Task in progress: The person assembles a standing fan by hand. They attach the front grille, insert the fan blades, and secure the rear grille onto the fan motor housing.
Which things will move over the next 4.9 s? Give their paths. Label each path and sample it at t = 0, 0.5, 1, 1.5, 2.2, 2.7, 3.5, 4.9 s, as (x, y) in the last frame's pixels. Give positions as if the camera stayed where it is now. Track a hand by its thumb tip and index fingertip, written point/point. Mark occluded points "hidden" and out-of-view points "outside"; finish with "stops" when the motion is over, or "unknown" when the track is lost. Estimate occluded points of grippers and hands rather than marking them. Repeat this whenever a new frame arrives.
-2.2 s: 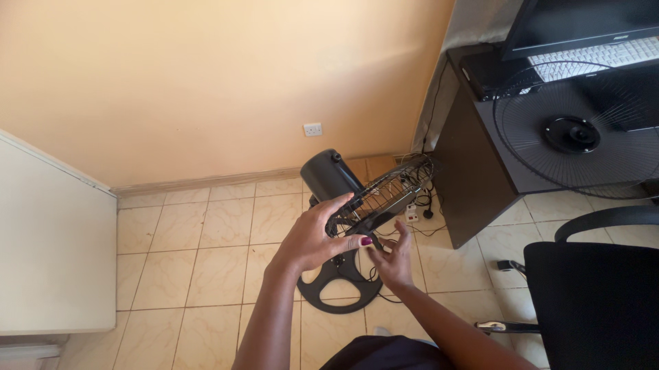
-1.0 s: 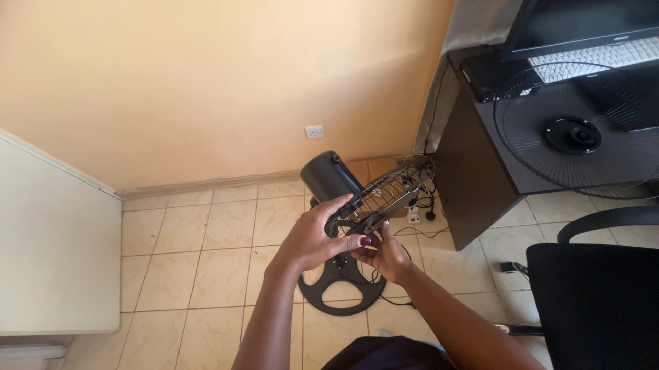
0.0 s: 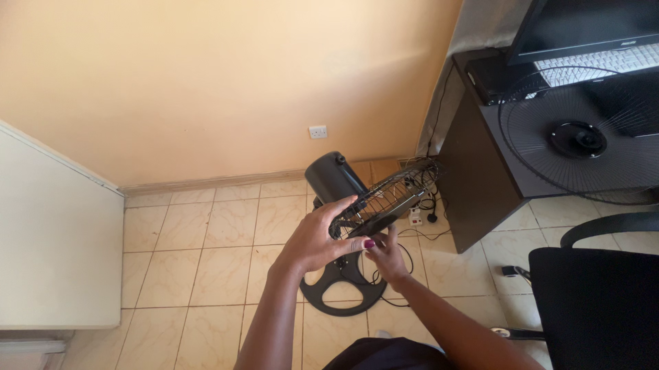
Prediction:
right hand: (367, 244)/(386, 221) (382, 230)/(371, 229) (357, 262)/(401, 219) (361, 246)/(385, 219) (387, 230)/(372, 227) (360, 244)/(392, 216) (388, 218)/(363, 227) (387, 216)/(365, 222)

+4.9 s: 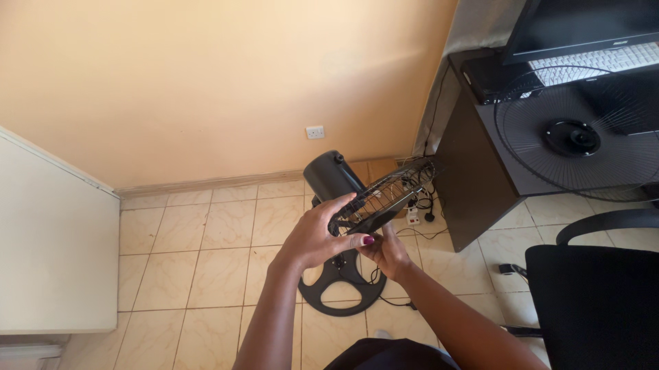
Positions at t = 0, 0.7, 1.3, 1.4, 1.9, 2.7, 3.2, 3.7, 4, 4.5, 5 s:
right hand: (385, 215)/(363, 221) (353, 249)/(383, 215) (377, 229)/(381, 215) (384, 222)/(376, 216) (369, 245)/(395, 219) (373, 231)/(382, 214) (387, 226)/(383, 224) (350, 251)/(384, 212) (358, 244)/(377, 213) (366, 239)/(378, 214) (360, 254)/(399, 220)

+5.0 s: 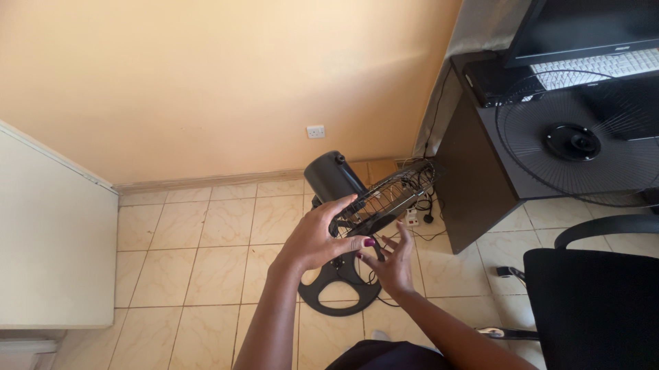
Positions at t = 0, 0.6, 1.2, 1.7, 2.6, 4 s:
right hand: (359, 256)/(399, 222) (368, 239)/(385, 213) (377, 230)/(383, 218) (358, 245)/(385, 213) (388, 219)/(373, 223) (365, 242)/(377, 208)

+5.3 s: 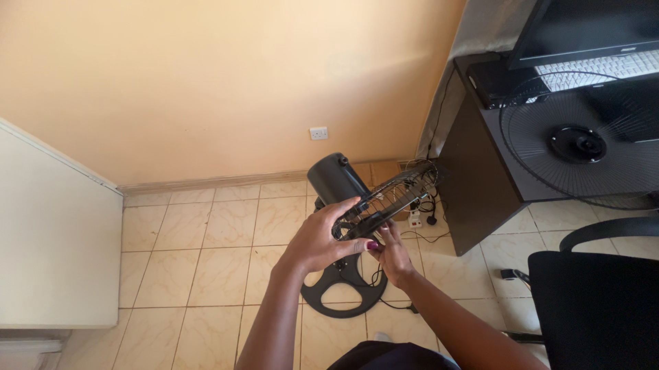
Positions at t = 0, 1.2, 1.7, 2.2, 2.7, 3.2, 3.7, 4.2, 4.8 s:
right hand: (384, 226)/(379, 215) (382, 226)/(362, 227) (378, 229)/(371, 222) (369, 232)/(374, 219) (387, 219)/(362, 231) (369, 242)/(381, 220) (371, 240)/(378, 221) (375, 233)/(365, 235) (361, 239)/(379, 214)

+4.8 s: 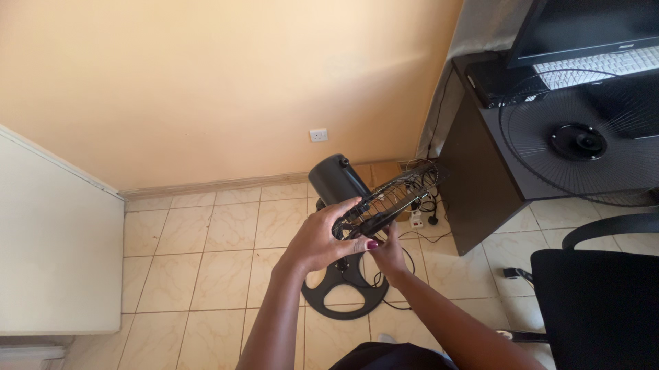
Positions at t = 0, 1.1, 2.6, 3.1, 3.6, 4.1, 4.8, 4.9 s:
right hand: (362, 240)/(380, 215) (386, 223)/(365, 229) (390, 225)/(374, 225) (366, 241)/(380, 219) (383, 225)/(370, 225) (369, 242)/(391, 215) (390, 217)/(361, 230) (389, 218)/(361, 232)

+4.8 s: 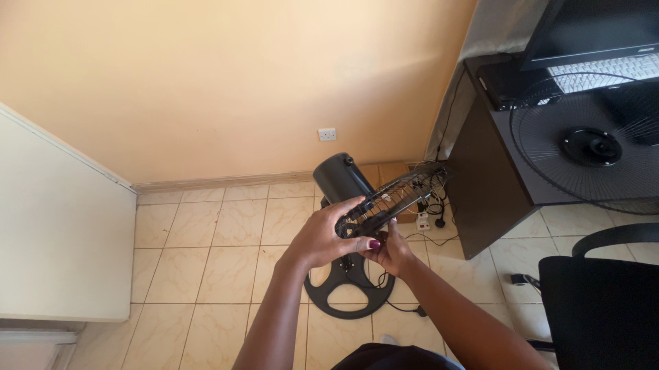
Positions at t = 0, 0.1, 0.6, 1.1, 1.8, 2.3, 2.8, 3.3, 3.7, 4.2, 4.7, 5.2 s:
right hand: (394, 217)/(364, 230) (393, 218)/(365, 231) (385, 237)/(382, 225) (373, 237)/(385, 220) (388, 225)/(369, 231) (378, 240)/(382, 224) (371, 245)/(378, 230) (371, 243)/(381, 228) (375, 242)/(388, 222) (392, 223)/(367, 229) (378, 241)/(389, 230) (373, 243)/(388, 223)

